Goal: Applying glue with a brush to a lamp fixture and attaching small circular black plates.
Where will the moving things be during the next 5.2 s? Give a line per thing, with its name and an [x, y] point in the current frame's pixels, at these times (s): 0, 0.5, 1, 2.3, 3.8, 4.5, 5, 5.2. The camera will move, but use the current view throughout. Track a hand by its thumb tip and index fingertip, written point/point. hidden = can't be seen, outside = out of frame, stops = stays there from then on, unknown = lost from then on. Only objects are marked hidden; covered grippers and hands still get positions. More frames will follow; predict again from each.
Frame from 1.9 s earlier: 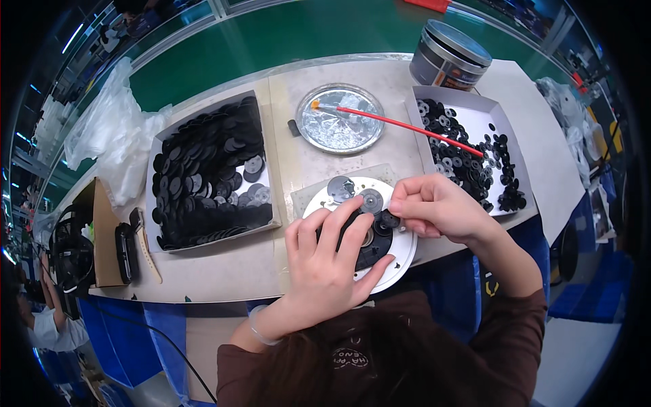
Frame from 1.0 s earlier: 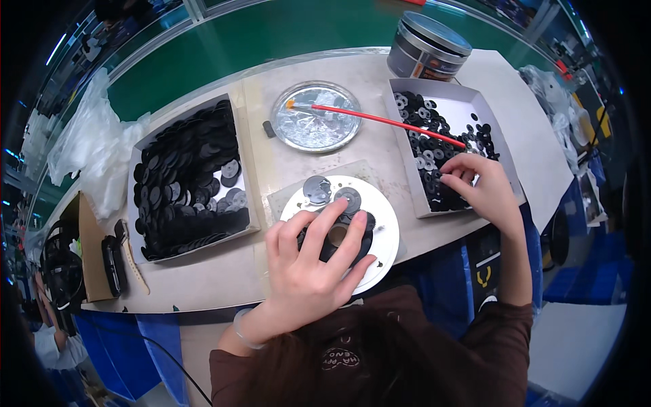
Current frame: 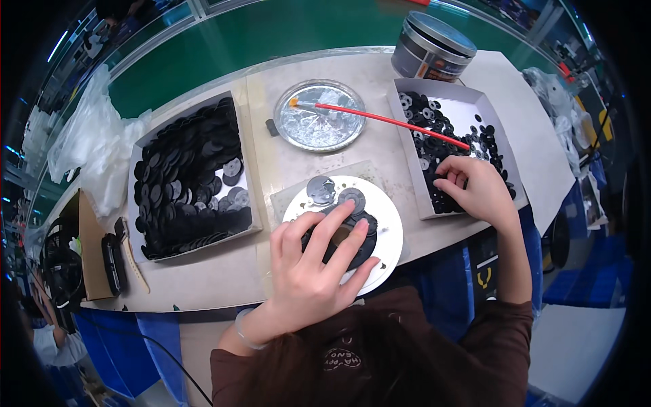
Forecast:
red-handled glue brush: [380, 118] [380, 118] [380, 118] [380, 118] [375, 72] [441, 76] [493, 192] [486, 216]
small black gear disc: hidden hidden [441, 194] [374, 207] [376, 224] [375, 224] [372, 227] [369, 227]
right hand: [443, 186]/[448, 180] [447, 179]/[453, 177] [440, 184]/[430, 169] [378, 205]/[383, 209] [334, 81]/[333, 79] [431, 67]/[416, 81] [521, 194]/[503, 186] [500, 219]/[492, 210]

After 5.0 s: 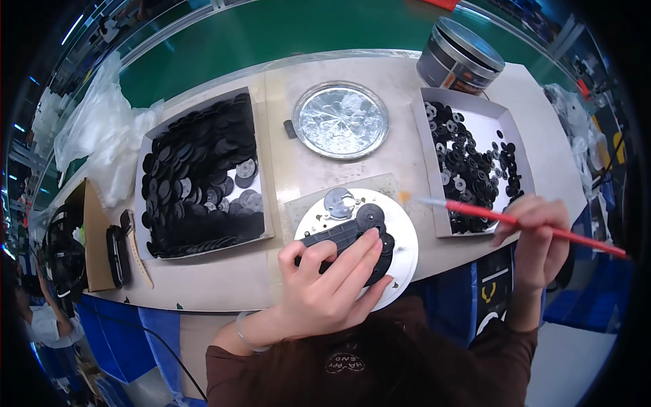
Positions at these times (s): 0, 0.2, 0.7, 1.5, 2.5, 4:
red-handled glue brush: [514, 220] [504, 243] [507, 266] [505, 247] [409, 154] [409, 154]
round white and black lamp fixture: [356, 248] [354, 249] [355, 249] [351, 249] [360, 243] [175, 68]
left hand: [376, 275]/[374, 247] [373, 276]/[369, 249] [373, 276]/[370, 250] [371, 278]/[369, 251] [378, 284]/[363, 265] [163, 81]/[158, 72]
right hand: [541, 226]/[524, 214] [519, 250]/[510, 238] [494, 270]/[491, 265] [514, 250]/[508, 244] [541, 171]/[544, 152] [493, 330]/[484, 332]

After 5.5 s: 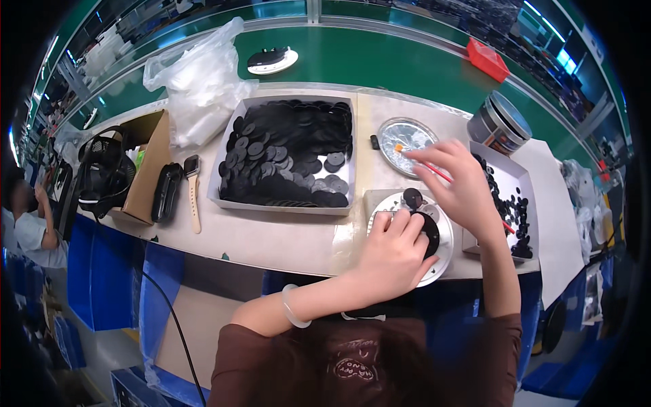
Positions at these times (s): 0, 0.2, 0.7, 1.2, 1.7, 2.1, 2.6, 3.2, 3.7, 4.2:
large black gear disc: hidden hidden hidden hidden hidden hidden hidden [372, 119] [441, 173] [438, 213]
left hand: [432, 260]/[418, 244] [435, 263]/[422, 245] [436, 263]/[423, 248] [383, 270]/[371, 259] [271, 236]/[264, 226] [272, 164]/[271, 153] [306, 171]/[304, 131] [304, 114]/[300, 94] [328, 157]/[328, 132] [401, 247]/[413, 224]
right hand: [421, 168]/[413, 155] [331, 160]/[321, 146] [318, 179]/[304, 170] [314, 158]/[297, 142] [296, 156]/[286, 137] [339, 160]/[328, 149] [318, 135]/[316, 130] [373, 113]/[367, 111] [447, 171]/[444, 166] [443, 206]/[446, 219]

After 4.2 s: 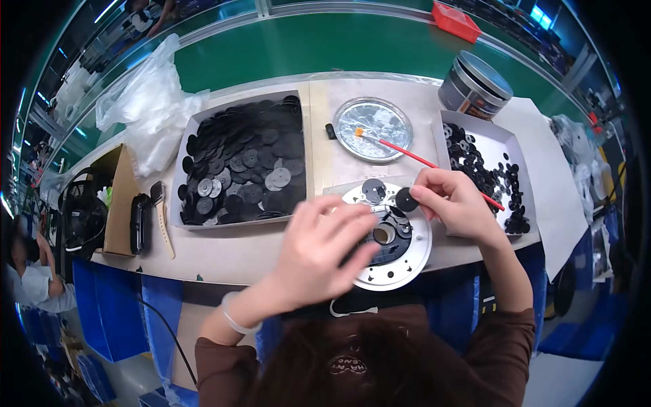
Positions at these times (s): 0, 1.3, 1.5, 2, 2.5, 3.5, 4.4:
large black gear disc: [407, 199] [393, 205] stops
small black gear disc: hidden hidden hidden hidden [427, 225] [402, 229] [406, 228]
left hand: [366, 245]/[374, 220] [388, 257]/[393, 216] [388, 257]/[394, 215] [390, 258]/[398, 216] [391, 260]/[394, 220] [395, 259]/[388, 226] [396, 260]/[398, 229]
right hand: [411, 191]/[418, 204] [523, 169]/[521, 166] [518, 166]/[518, 163] [522, 158]/[520, 154] [434, 220]/[427, 207] [423, 203]/[430, 211] [482, 145]/[477, 143]

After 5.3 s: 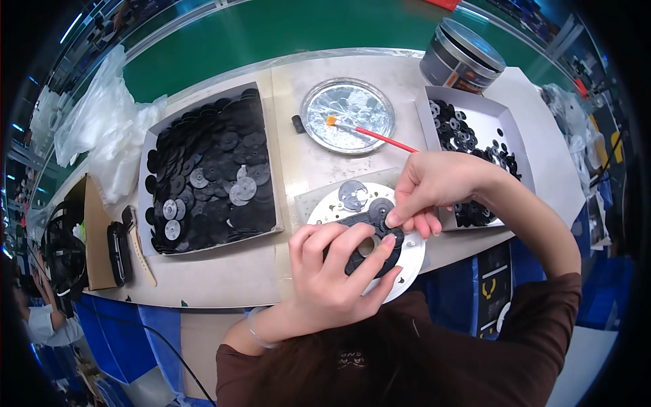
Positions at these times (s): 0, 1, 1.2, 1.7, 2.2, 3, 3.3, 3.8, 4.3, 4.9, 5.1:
red-handled glue brush: [406, 148] [422, 60] [444, 73] [455, 61] [456, 66] [506, 254] [500, 257] [501, 249] [506, 247] [434, 139] [424, 151]
round white and black lamp fixture: [366, 242] [367, 242] [369, 243] [366, 242] [361, 244] [353, 247] [351, 249] [349, 250] [351, 249] [361, 236] [357, 234]
small black gear disc: [392, 227] [398, 235] [398, 235] [398, 235] [395, 236] [390, 238] stops
right hand: [391, 224]/[411, 228] [384, 82]/[380, 78] [408, 87]/[401, 89] [432, 66]/[429, 66] [446, 62]/[437, 65] [514, 263]/[511, 245] [496, 263]/[497, 243] [511, 257]/[504, 240] [515, 252]/[506, 239] [503, 154]/[489, 147] [526, 177]/[514, 169]

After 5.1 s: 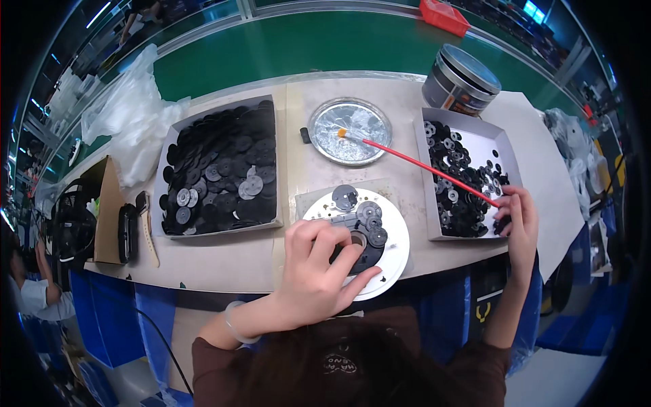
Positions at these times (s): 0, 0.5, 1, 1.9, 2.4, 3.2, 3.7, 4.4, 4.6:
round white and black lamp fixture: [355, 244] [276, 75] [214, 60] [201, 71] stops
round white and black lamp fixture: hidden hidden [497, 343] [484, 332] [474, 234] [363, 243] stops
left hand: [367, 272]/[358, 252] [292, 71]/[287, 60] [243, 44]/[234, 31] [204, 115]/[202, 100] [365, 183]/[364, 167] [377, 272]/[361, 253] [383, 269]/[371, 247] [380, 270]/[364, 250] [380, 271]/[366, 253]
right hand: [517, 195]/[505, 188] [475, 312]/[470, 321] [479, 335]/[474, 335] [498, 333]/[492, 333] [515, 254]/[495, 229] [413, 217]/[395, 199] [275, 180]/[267, 174] [256, 194]/[247, 193] [248, 179]/[244, 174]

